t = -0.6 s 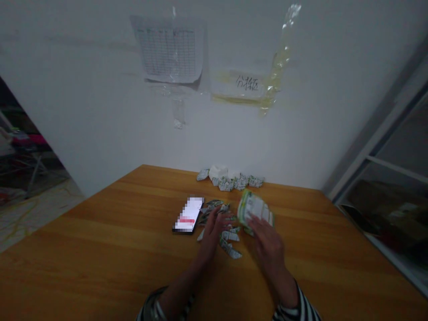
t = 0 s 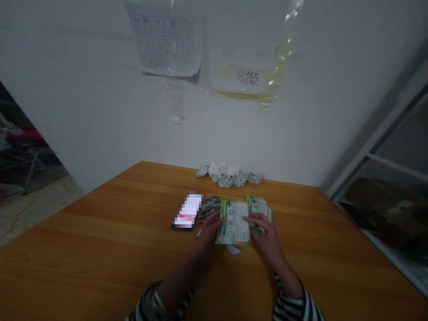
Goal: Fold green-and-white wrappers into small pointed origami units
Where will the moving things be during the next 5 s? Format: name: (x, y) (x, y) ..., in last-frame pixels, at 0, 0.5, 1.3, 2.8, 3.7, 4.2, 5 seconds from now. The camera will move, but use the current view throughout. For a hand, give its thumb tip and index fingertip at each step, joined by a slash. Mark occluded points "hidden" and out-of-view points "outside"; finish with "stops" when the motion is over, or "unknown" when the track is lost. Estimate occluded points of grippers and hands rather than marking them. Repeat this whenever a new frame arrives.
green-and-white wrapper: (233, 223) (237, 217) (233, 219) (232, 219) (238, 226) (238, 227) (238, 232)
right hand: (250, 227)/(245, 219) (247, 222)/(250, 231) (242, 225)/(249, 236) (241, 224)/(247, 236) (260, 217)/(255, 217) (250, 223)/(246, 221) (247, 226)/(244, 224)

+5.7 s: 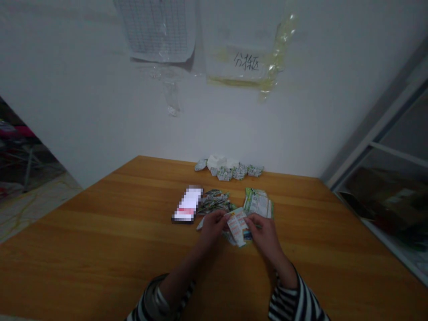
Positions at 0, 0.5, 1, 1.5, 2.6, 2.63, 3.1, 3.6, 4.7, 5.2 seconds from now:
green-and-white wrapper: (238, 226) (240, 230) (239, 227) (240, 228) (232, 228) (233, 224) (231, 224) (238, 214) stops
left hand: (232, 216)/(230, 222) (237, 221)/(239, 225) (235, 219)/(235, 227) (231, 223)/(232, 230) (227, 211)/(225, 206) (227, 210)/(223, 204) (229, 213)/(223, 203) unknown
right hand: (246, 220)/(244, 226) (246, 217)/(243, 227) (250, 215)/(246, 224) (247, 215)/(245, 210) (240, 222)/(237, 215) (242, 220)/(240, 214) (241, 225)/(237, 219) (245, 217)/(245, 223) (240, 217)/(243, 215) (240, 218)/(242, 215)

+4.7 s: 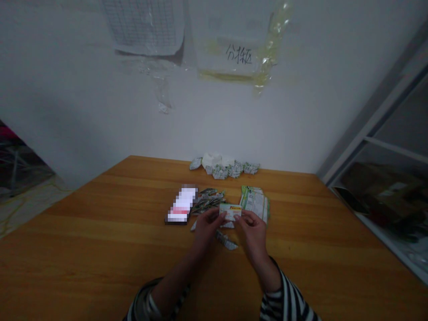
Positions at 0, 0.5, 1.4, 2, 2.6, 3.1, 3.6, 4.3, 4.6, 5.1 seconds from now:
right hand: (236, 216)/(238, 213) (235, 216)/(237, 214) (236, 215)/(232, 217) (235, 215)/(231, 215) (235, 215)/(231, 216) (235, 215)/(232, 220) (235, 215)/(232, 220) (233, 216)/(230, 222) (234, 215)/(231, 221) (236, 214)/(233, 220)

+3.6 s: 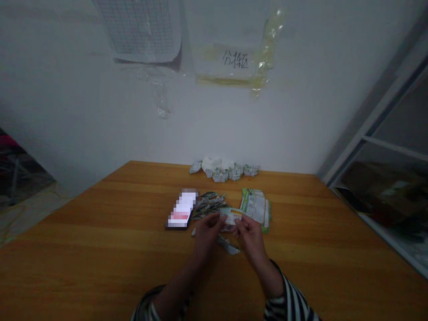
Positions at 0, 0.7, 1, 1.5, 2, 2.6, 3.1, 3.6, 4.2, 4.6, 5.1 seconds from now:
left hand: (229, 217)/(226, 217) (232, 222)/(230, 219) (229, 219)/(231, 221) (227, 215)/(230, 219) (227, 216)/(229, 217) (222, 213)/(224, 212) (232, 225)/(230, 214) (234, 227)/(232, 217) (233, 222)/(231, 220) stops
right hand: (236, 219)/(233, 224) (234, 220)/(231, 227) (236, 219)/(233, 225) (237, 218)/(235, 224) (239, 216)/(235, 212) (235, 220)/(231, 213) (241, 217)/(239, 207) (239, 234)/(238, 209) (239, 226)/(236, 212) (235, 229)/(235, 219) (239, 218)/(239, 223)

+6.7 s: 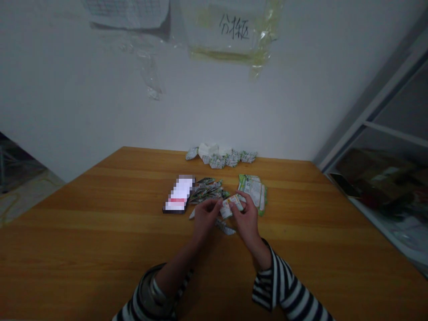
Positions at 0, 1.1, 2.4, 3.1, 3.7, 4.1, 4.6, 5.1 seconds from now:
green-and-white wrapper: (231, 206) (228, 207) (228, 217) (226, 203) (226, 205) (225, 205) stops
left hand: (224, 202)/(225, 205) (222, 201)/(218, 191) (232, 211)/(231, 212) (227, 205)/(227, 203) (225, 201)/(222, 199) (226, 202)/(221, 198) (225, 203)/(220, 196) (223, 201)/(219, 193)
right hand: (231, 203)/(235, 193) (228, 206)/(229, 195) (232, 216)/(230, 213) (233, 206)/(232, 204) (231, 203)/(236, 199) (232, 203)/(235, 200) (229, 206)/(229, 199) (227, 208)/(228, 198)

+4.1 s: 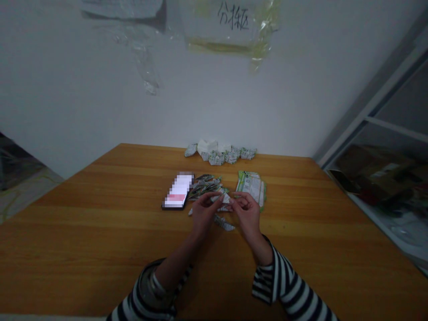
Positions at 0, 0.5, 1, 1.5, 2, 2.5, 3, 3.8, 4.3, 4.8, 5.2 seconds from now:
green-and-white wrapper: (224, 202) (222, 200) (221, 200) (233, 202) (232, 204) (227, 207) (233, 204) (226, 201) (219, 199) (225, 200) (225, 199)
left hand: (225, 198)/(220, 194) (224, 200)/(219, 193) (222, 197)/(218, 190) (231, 206)/(232, 200) (232, 206)/(237, 203) (228, 203)/(224, 206) (230, 213)/(232, 201) (225, 199)/(223, 196) (222, 197)/(218, 190) (226, 202)/(227, 191) (224, 204)/(226, 189)
right hand: (231, 199)/(234, 196) (228, 203)/(228, 196) (226, 205)/(227, 195) (237, 197)/(233, 191) (234, 197)/(230, 195) (229, 202)/(225, 191) (238, 199)/(232, 197) (229, 201)/(231, 200) (223, 213)/(218, 205) (227, 202)/(226, 193) (227, 203)/(226, 195)

